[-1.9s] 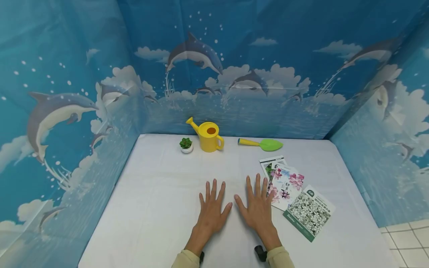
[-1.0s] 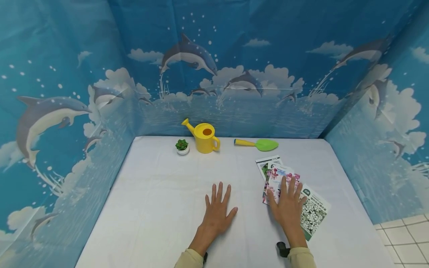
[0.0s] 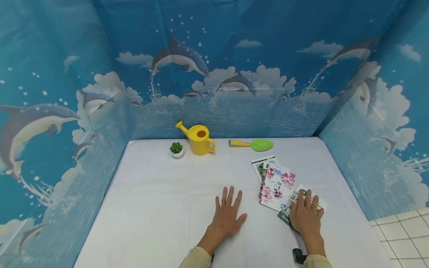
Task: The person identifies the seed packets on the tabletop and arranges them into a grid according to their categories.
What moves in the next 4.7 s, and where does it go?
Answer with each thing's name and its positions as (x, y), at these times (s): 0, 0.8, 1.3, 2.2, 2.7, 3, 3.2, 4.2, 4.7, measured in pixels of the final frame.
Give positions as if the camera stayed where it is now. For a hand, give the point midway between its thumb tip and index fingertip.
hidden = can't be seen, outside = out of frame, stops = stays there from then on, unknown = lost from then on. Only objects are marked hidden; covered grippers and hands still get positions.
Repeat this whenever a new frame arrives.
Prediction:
white seed packet with pink blossoms: (277, 187) (277, 187) (279, 187) (277, 188) (273, 191) (266, 192) (263, 193) (244, 201) (235, 204)
left hand: (249, 202) (280, 201) (284, 196) (282, 197) (277, 200) (271, 201) (267, 202) (247, 209) (239, 213)

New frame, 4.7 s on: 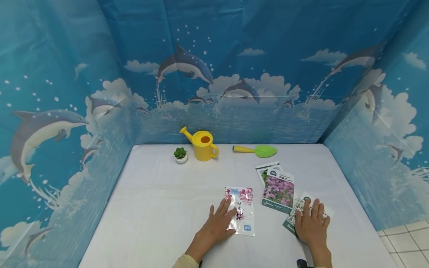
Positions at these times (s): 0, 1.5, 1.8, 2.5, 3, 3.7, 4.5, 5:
white seed packet with pink blossoms: (239, 211) (219, 220) (213, 222) (206, 224) (204, 225) stops
white-flower seed packet: (308, 219) (308, 219) (308, 219) (308, 219) (308, 219) (308, 220) (307, 223) (301, 233)
left hand: (243, 219) (222, 231) (217, 233) (210, 235) (207, 236) stops

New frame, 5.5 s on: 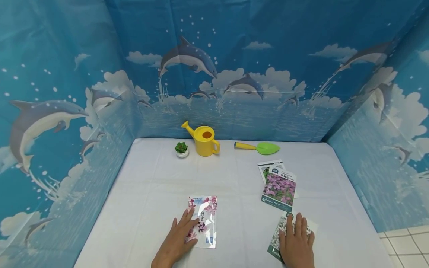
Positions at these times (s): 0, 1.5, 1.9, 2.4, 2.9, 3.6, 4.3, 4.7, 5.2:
white-flower seed packet: (293, 240) (260, 230) (255, 225) (253, 224) stops
right hand: (293, 224) (256, 218) (250, 214) (247, 213) (246, 213) (246, 213) (246, 214) (245, 214) (258, 204)

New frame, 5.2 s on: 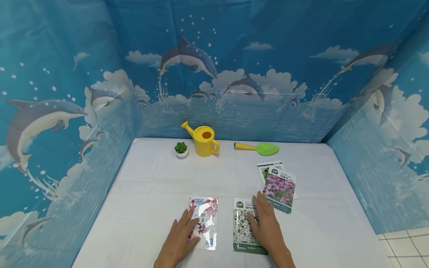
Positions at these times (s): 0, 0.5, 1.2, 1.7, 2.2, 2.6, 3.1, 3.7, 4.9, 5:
purple-flower seed packet: (279, 190) (279, 190) (279, 190) (287, 191) (294, 193) (298, 194) stops
leafy greens seed packet: (267, 173) (267, 173) (267, 173) (267, 173) (267, 173) (267, 173) (283, 180) (278, 179) (255, 177) (255, 177)
left hand: (206, 229) (207, 226) (207, 222) (224, 210) (253, 204) (273, 196) (280, 195) (276, 193) (264, 182) (263, 181)
right hand: (257, 205) (275, 193) (280, 194) unknown

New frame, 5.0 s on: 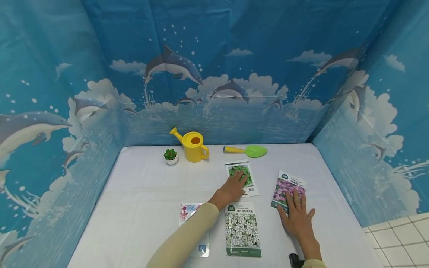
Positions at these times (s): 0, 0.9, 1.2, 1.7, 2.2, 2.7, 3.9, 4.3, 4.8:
leafy greens seed packet: (241, 178) (231, 178) (228, 179) (223, 179) (218, 179) (212, 179) (203, 180) (201, 180) (199, 181)

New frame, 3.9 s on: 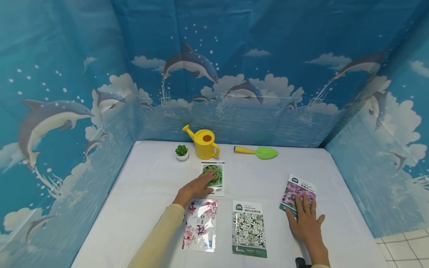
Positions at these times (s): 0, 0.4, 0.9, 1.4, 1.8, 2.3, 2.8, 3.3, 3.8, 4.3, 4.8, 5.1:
purple-flower seed packet: (298, 197) (298, 197) (298, 197) (298, 197) (298, 197) (297, 198) (297, 195) (295, 190) (291, 186) (284, 182) (277, 180) (273, 178)

